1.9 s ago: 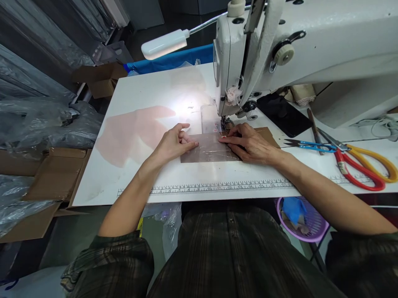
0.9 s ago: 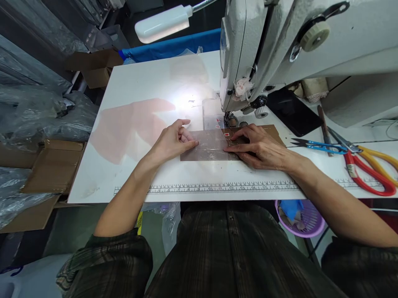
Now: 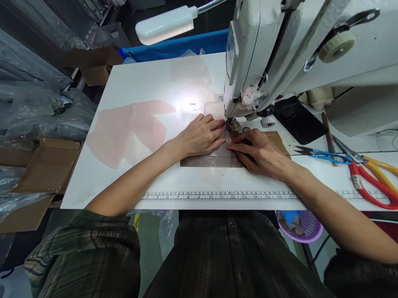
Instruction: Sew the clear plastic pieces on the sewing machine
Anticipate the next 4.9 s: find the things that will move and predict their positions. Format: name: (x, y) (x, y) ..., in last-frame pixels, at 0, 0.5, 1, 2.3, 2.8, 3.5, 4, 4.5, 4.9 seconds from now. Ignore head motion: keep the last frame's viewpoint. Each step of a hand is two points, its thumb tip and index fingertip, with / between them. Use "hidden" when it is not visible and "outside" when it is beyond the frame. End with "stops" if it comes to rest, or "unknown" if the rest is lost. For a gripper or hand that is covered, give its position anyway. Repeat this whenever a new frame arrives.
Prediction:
translucent pinkish plastic piece: (211, 151) (211, 153) (212, 152) (215, 145) (212, 134) (216, 146) (215, 146) (216, 143) (215, 142)
left hand: (223, 142)/(225, 133) (221, 144)/(227, 129) (222, 143)/(227, 129) (222, 148)/(226, 139) (221, 142)/(225, 128) (220, 163)/(218, 164) (222, 171)/(223, 163) (218, 164)/(219, 166) (221, 167)/(221, 166)
right hand: (238, 154)/(226, 150) (237, 154)/(224, 146) (237, 153)/(225, 146) (236, 152)/(228, 139) (241, 147)/(230, 136) (236, 168)/(229, 158) (230, 166)/(229, 170) (243, 140)/(232, 135) (241, 145)/(226, 138)

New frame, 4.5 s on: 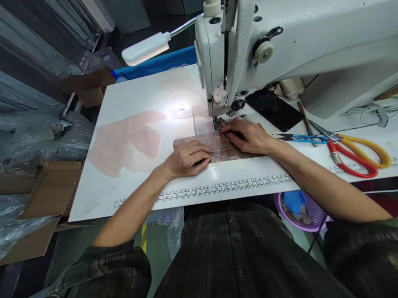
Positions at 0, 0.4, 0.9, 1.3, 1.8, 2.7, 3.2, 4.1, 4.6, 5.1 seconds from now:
translucent pinkish plastic piece: (206, 141) (206, 140) (203, 139) (199, 135) (197, 133) (194, 126) (192, 118) (190, 112) (174, 87) (170, 79)
left hand: (209, 160)/(211, 161) (213, 162)/(213, 161) (212, 160)/(213, 163) (211, 165)/(214, 162) (212, 163)/(214, 155) (213, 155)/(215, 141) (212, 150)/(215, 134) (211, 143)/(215, 126) (201, 102)/(200, 106) (186, 86)/(186, 82)
right hand: (230, 135)/(221, 132) (229, 140)/(215, 136) (229, 143)/(216, 142) (229, 142)/(217, 140) (228, 142)/(216, 137) (226, 144)/(216, 138) (228, 139)/(217, 132) (233, 127)/(234, 134) (236, 126)/(233, 130) (237, 128)/(239, 137)

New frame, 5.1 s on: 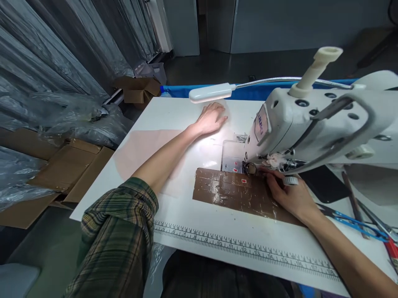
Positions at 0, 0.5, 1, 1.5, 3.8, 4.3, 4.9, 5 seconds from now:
translucent pinkish plastic piece: hidden hidden (160, 152) (160, 151) (211, 199) (211, 211) (241, 221) (243, 222)
left hand: (226, 119)/(225, 114) (211, 126)/(212, 118) (205, 128)/(203, 130) (180, 125)/(179, 116) (202, 188)/(196, 192) (207, 205)/(197, 207) (239, 213)/(254, 192) (236, 208)/(245, 193)
right hand: (269, 177)/(268, 187) (268, 177)/(259, 171) (267, 177)/(258, 172) (266, 178)/(258, 174) (247, 288)/(239, 264) (222, 283)/(202, 225) (240, 220)/(234, 210) (246, 224)/(241, 212)

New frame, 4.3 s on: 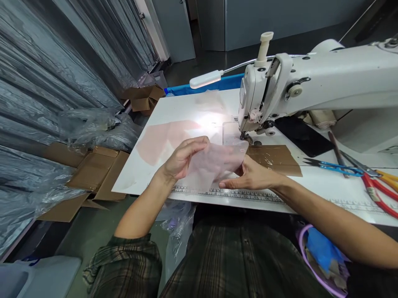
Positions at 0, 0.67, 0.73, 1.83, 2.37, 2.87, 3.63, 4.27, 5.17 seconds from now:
translucent pinkish plastic piece: (215, 166) (242, 178) (243, 179) (233, 155) (246, 180) (242, 151) (223, 164) (228, 160) (227, 157)
left hand: (208, 146)/(202, 154) (237, 168)/(248, 152) (235, 164)/(242, 155) (212, 134)/(208, 137) (229, 161)/(223, 159) (233, 131)/(236, 136) (221, 149)/(223, 149) (227, 155)/(224, 154) (219, 152)/(216, 141)
right hand: (223, 193)/(208, 170) (238, 170)/(234, 169) (242, 172)/(240, 170) (251, 139)/(253, 152) (268, 175)/(261, 173) (253, 148)/(256, 152) (228, 149)/(225, 152) (244, 159)/(233, 156) (245, 157)/(235, 154)

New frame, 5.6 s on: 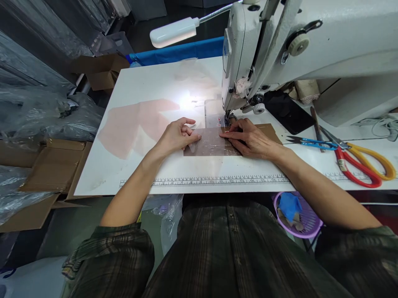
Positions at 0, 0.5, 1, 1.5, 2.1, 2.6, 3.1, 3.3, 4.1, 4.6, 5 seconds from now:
left hand: (200, 138)/(196, 126) (200, 138)/(196, 127) (200, 138)/(195, 127) (208, 132)/(206, 130) (220, 131)/(222, 124) (219, 136)/(225, 122) (220, 136)/(225, 122) (220, 136)/(225, 122) (221, 136)/(224, 124) (222, 135)/(223, 135) (222, 140)/(224, 131)
right hand: (229, 141)/(218, 138) (235, 141)/(222, 139) (231, 150)/(220, 148) (231, 150)/(220, 148) (234, 142)/(224, 141) (234, 141)/(224, 136) (234, 141)/(225, 136) (234, 141)/(224, 136) (235, 141)/(224, 136) (234, 140)/(223, 132) (234, 139)/(223, 131)

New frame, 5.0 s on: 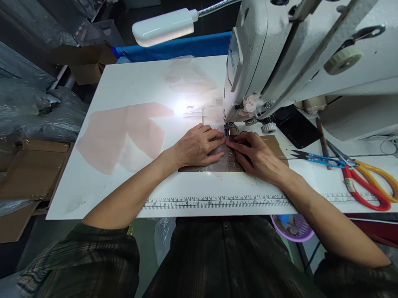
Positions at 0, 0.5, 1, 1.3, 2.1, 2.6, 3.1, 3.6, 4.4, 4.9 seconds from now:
translucent pinkish plastic piece: (212, 147) (212, 138) (215, 148) (212, 147) (215, 145) (214, 144) (212, 139) (211, 137) (209, 130) (207, 122)
left hand: (223, 154)/(224, 143) (221, 145)/(221, 140) (217, 164)/(214, 164) (217, 164)/(214, 163) (221, 167)/(223, 168) (220, 168)/(220, 170) (221, 166)/(220, 171) (220, 169)/(221, 162) (220, 163)/(225, 147) (220, 158)/(224, 141)
right hand: (236, 154)/(224, 144) (241, 149)/(230, 140) (237, 158)/(226, 151) (227, 168)/(222, 163) (238, 150)/(227, 140) (236, 151)/(226, 142) (238, 153)/(224, 150) (235, 154)/(223, 145) (235, 154)/(224, 145) (236, 152)/(225, 140)

